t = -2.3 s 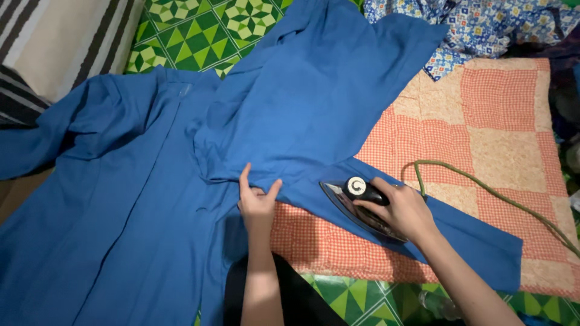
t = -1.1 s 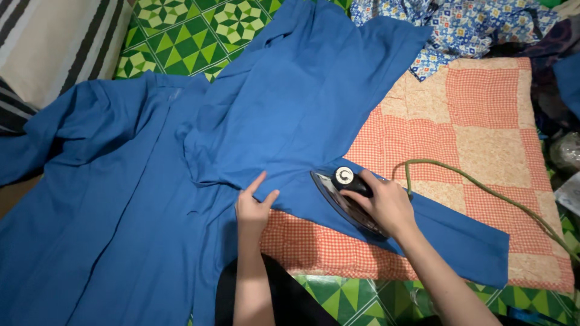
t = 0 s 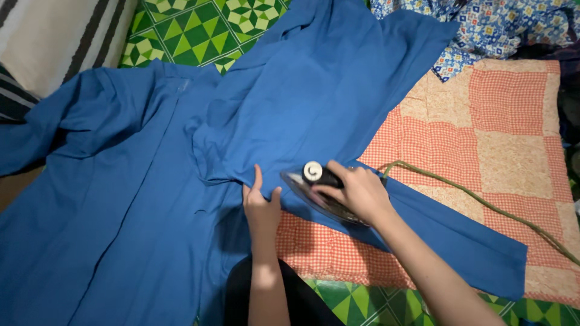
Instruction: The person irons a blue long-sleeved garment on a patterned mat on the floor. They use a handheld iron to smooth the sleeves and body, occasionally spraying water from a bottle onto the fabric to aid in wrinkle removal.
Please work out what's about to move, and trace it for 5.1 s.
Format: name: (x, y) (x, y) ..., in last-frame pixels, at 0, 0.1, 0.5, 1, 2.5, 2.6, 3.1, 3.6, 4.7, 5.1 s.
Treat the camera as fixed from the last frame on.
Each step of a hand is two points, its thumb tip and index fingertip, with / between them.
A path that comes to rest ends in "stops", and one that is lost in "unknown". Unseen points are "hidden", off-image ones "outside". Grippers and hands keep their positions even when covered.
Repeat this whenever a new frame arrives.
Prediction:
black and silver clothes iron: (324, 192) (323, 185) (305, 181) (298, 177) (314, 159) (314, 164) (290, 170) (335, 195) (324, 190) (313, 185)
blue long-sleeved garment: (313, 122) (311, 122) (312, 122) (315, 118) (304, 110) (304, 112) (311, 118) stops
left hand: (279, 189)/(256, 165) (280, 191)/(255, 166) (281, 192)/(246, 165) (275, 198)/(243, 169) (276, 199)/(242, 170) (273, 193)/(241, 169) (275, 198)/(242, 171) (272, 192)/(240, 165) (272, 199)/(239, 172) (272, 199)/(236, 172)
right hand: (314, 185)/(330, 168) (309, 176)/(328, 164) (294, 176)/(310, 159) (286, 174)/(299, 154) (309, 132)/(334, 130) (308, 140)/(333, 131) (278, 154)/(294, 137) (328, 190)/(338, 172) (320, 185)/(332, 166) (305, 168)/(325, 155)

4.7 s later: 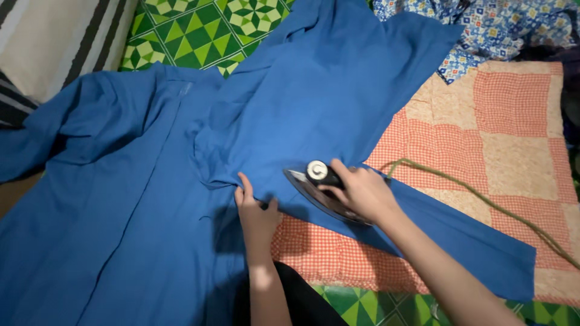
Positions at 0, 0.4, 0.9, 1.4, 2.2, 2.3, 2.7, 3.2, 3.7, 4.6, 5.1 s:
black and silver clothes iron: (328, 192) (316, 187) (324, 176) (312, 154) (311, 152) (308, 158) (303, 153) (313, 140) (299, 163) (316, 149) (534, 82)
blue long-sleeved garment: (314, 122) (314, 122) (314, 115) (309, 117) (307, 118) (304, 118) (304, 116) (307, 113) (307, 116) (313, 112) (305, 124)
left hand: (275, 201)/(241, 175) (275, 201)/(239, 174) (275, 198)/(242, 174) (259, 191)/(244, 173) (259, 192)/(241, 172) (258, 191)/(241, 173) (258, 189)/(241, 171) (256, 188)/(240, 169) (258, 188)/(241, 170) (256, 188)/(239, 168) (261, 175)/(251, 157)
right hand: (324, 187)/(335, 168) (309, 171)/(328, 157) (323, 146)/(340, 152) (337, 113)/(342, 128) (335, 113)/(343, 128) (333, 117)/(342, 132) (327, 116)/(338, 131) (341, 100)/(351, 117) (321, 126)/(330, 141) (338, 112)/(345, 127) (548, 82)/(554, 80)

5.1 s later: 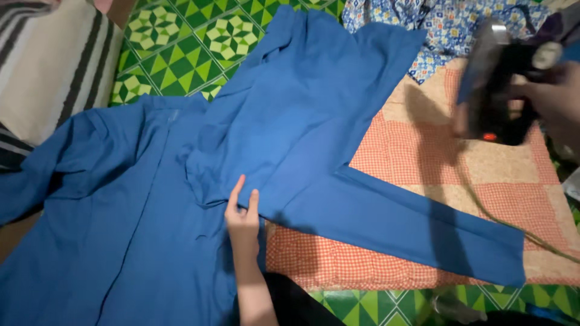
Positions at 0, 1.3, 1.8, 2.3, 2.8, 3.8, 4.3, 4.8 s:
black and silver clothes iron: (498, 83) (550, 157) stops
blue long-sleeved garment: (295, 140) (329, 106) (305, 32) outside (237, 77) (263, 149) (254, 152) (254, 152)
small clear spray bottle: (446, 306) (446, 306) (446, 306) (446, 306) (446, 306) (507, 292) (508, 273) (485, 256)
left hand: (256, 193)/(245, 176) (311, 148)/(326, 109) outside unknown
right hand: (517, 80)/(524, 78) (481, 246)/(483, 232) outside outside (568, 230)/(576, 217) (474, 287)/(473, 263) (475, 256)/(476, 241) (468, 240)/(459, 215)

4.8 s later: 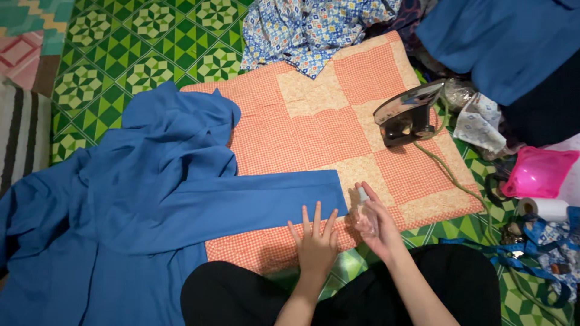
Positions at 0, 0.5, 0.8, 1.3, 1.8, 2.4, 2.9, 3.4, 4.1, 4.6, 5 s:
black and silver clothes iron: (408, 115) (408, 115) (408, 115) (408, 115) (408, 115) (408, 115) (408, 115) (408, 115) (406, 105) (335, 197) (334, 186)
small clear spray bottle: (364, 212) hidden hidden hidden hidden hidden hidden hidden (394, 241) stops
left hand: (337, 230)/(334, 210) (335, 230)/(334, 210) (335, 229)/(334, 209) (335, 230)/(333, 209) (334, 230)/(336, 212) (335, 231)/(336, 212) (334, 230)/(336, 212) (328, 230)/(326, 211) (307, 210)/(299, 187) (299, 206)/(292, 184) (299, 203)/(290, 182)
right hand: (368, 203)/(362, 183) (352, 210)/(351, 182) (348, 203)/(349, 182) (351, 209)/(355, 188) (353, 217)/(357, 198) (345, 186)/(349, 168) (348, 198)/(351, 180) (367, 261)/(356, 242) (398, 123)/(411, 111) (332, 174)/(342, 179) (329, 164)/(344, 173)

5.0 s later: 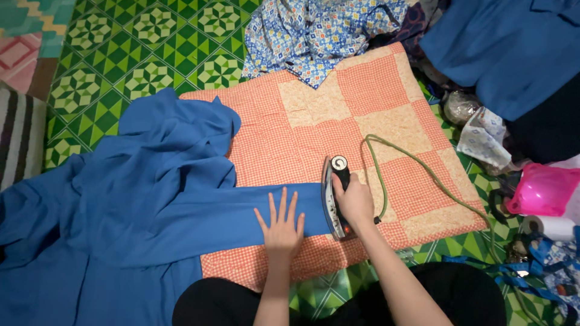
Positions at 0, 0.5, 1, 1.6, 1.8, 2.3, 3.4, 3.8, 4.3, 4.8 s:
black and silver clothes iron: (339, 197) (337, 192) (340, 201) (340, 192) (338, 192) (345, 207) (334, 189) (340, 201) (344, 206) (337, 180)
left hand: (302, 213)/(294, 192) (301, 214)/(293, 192) (302, 210)/(294, 188) (298, 203)/(287, 183) (297, 205)/(287, 185) (277, 206)/(269, 185) (291, 203)/(281, 184) (308, 208)/(301, 187) (307, 206)/(300, 185) (301, 202)/(296, 182)
right hand: (333, 175)/(348, 184) (331, 167)/(347, 175) (334, 177)/(350, 184) (335, 169)/(349, 179) (333, 168)/(347, 177) (339, 184)/(353, 191) (329, 166)/(344, 174) (334, 178)/(351, 184) (339, 184)/(354, 194) (333, 160)/(347, 168)

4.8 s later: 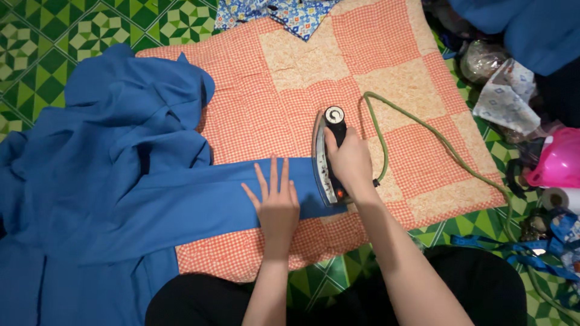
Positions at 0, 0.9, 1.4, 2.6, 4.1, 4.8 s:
black and silver clothes iron: (332, 157) (345, 200) (332, 163) (354, 205) (326, 191) (310, 181)
left hand: (291, 183)/(284, 160) (291, 185)/(284, 161) (290, 184)/(284, 160) (291, 185)/(284, 161) (258, 186)/(249, 160) (249, 189)/(235, 160)
right hand: (327, 132)/(344, 140) (340, 174)/(357, 181) (326, 135)/(345, 144) (351, 187)/(367, 190) (318, 185)/(331, 177) (297, 177)/(314, 164)

